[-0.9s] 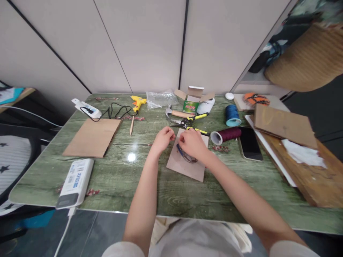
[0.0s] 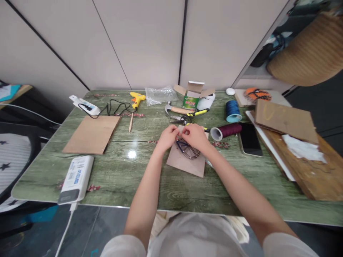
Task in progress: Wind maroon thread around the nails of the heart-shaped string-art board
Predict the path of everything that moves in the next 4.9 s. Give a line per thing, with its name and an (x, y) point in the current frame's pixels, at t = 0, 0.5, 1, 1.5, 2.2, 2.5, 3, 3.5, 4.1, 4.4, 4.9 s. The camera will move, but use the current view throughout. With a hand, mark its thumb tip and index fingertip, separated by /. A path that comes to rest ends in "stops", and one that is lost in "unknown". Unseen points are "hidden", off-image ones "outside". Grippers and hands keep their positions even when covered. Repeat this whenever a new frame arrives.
maroon thread strand: (180, 132) (177, 136) (178, 137) (182, 135) (178, 134) (181, 135) (184, 139) (184, 136) (178, 139) (174, 137) (179, 141)
left hand: (178, 131)/(179, 134) (174, 133)/(174, 136) (177, 133)/(177, 137) (180, 132)/(181, 134) (176, 134)/(176, 138) (178, 136)/(178, 140) (182, 137)/(183, 142) (181, 129)/(181, 131) (174, 130)/(174, 133) (170, 131)/(171, 135) (175, 142)/(176, 146)
right hand: (183, 134)/(184, 135) (181, 137)/(181, 140) (182, 143)/(182, 144) (186, 141)/(186, 142) (180, 137)/(180, 139) (184, 137)/(183, 138) (185, 144)/(185, 141) (191, 143)/(189, 140) (189, 144)/(188, 144) (189, 144)/(187, 141) (188, 144)/(182, 137)

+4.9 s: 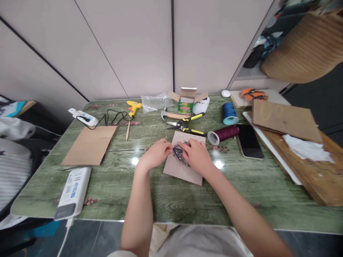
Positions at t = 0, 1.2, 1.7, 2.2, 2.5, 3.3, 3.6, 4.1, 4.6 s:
heart-shaped string-art board: (184, 157) (186, 157) (185, 158) (186, 159) (186, 157) (185, 150) stops
maroon thread strand: (174, 148) (180, 144) (181, 142) (184, 143) (187, 139) (188, 131) (184, 130) (184, 134) (189, 140)
left hand: (170, 150)/(171, 154) (175, 145)/(171, 142) (176, 147)/(177, 145) (178, 145)/(179, 146) (180, 142)/(182, 142) (182, 134)/(185, 131) (179, 133)/(182, 130) (179, 134)/(184, 131) (182, 141)/(190, 139)
right hand: (184, 151)/(178, 144) (189, 140)/(188, 142) (186, 138)/(186, 140) (191, 138)/(189, 138) (194, 137)/(192, 137) (194, 130)/(193, 131) (188, 130)/(188, 133) (187, 139)/(186, 139) (194, 144)/(190, 145)

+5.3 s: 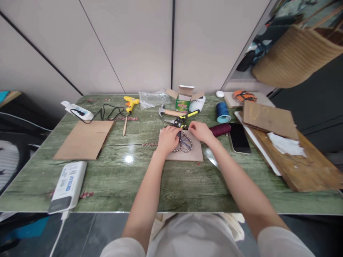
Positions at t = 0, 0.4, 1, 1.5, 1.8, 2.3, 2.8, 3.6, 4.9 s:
maroon thread strand: (185, 129) (182, 128) (180, 134) (189, 134) (186, 131) (180, 129) (185, 134) (187, 133) (188, 129)
left hand: (176, 136)/(183, 130) (176, 135)/(181, 129) (175, 133)/(179, 128) (176, 134)/(180, 129) (180, 135)/(185, 131) (177, 134)/(180, 126) (179, 134)/(182, 132) (184, 132)/(185, 134) (186, 130)/(187, 130)
right hand: (191, 128)/(190, 129) (185, 126)/(185, 128) (185, 139)/(183, 139) (196, 136)/(194, 137) (191, 131)/(190, 132) (183, 132)/(183, 133) (189, 138)/(188, 139) (190, 136)/(188, 138) (192, 130)/(191, 131)

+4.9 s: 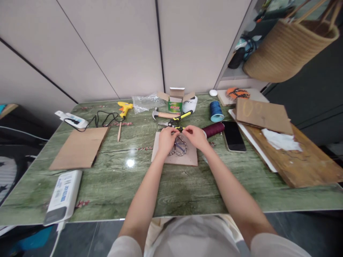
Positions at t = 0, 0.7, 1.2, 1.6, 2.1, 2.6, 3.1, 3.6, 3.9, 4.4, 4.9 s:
maroon thread strand: (181, 131) (181, 132) (183, 133) (181, 131) (179, 133) (178, 134) (179, 136) (179, 135) (175, 134) (174, 139) (177, 137)
right hand: (184, 131)/(183, 133) (184, 129)/(183, 132) (184, 132)/(184, 136) (183, 130)/(183, 134) (182, 136)/(180, 136) (184, 136)/(180, 137) (183, 138)/(180, 138) (179, 137)/(178, 139) (178, 136)/(178, 138) (177, 140)/(176, 142) (179, 140)/(178, 141)

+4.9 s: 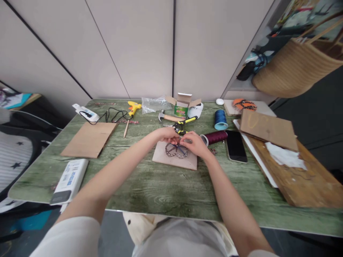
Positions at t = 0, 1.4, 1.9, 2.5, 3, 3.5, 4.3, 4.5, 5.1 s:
right hand: (181, 143)/(180, 143) (187, 138)/(186, 140) (185, 137)/(183, 137) (181, 136)/(180, 137) (183, 136)/(180, 134) (183, 139)/(178, 131) stops

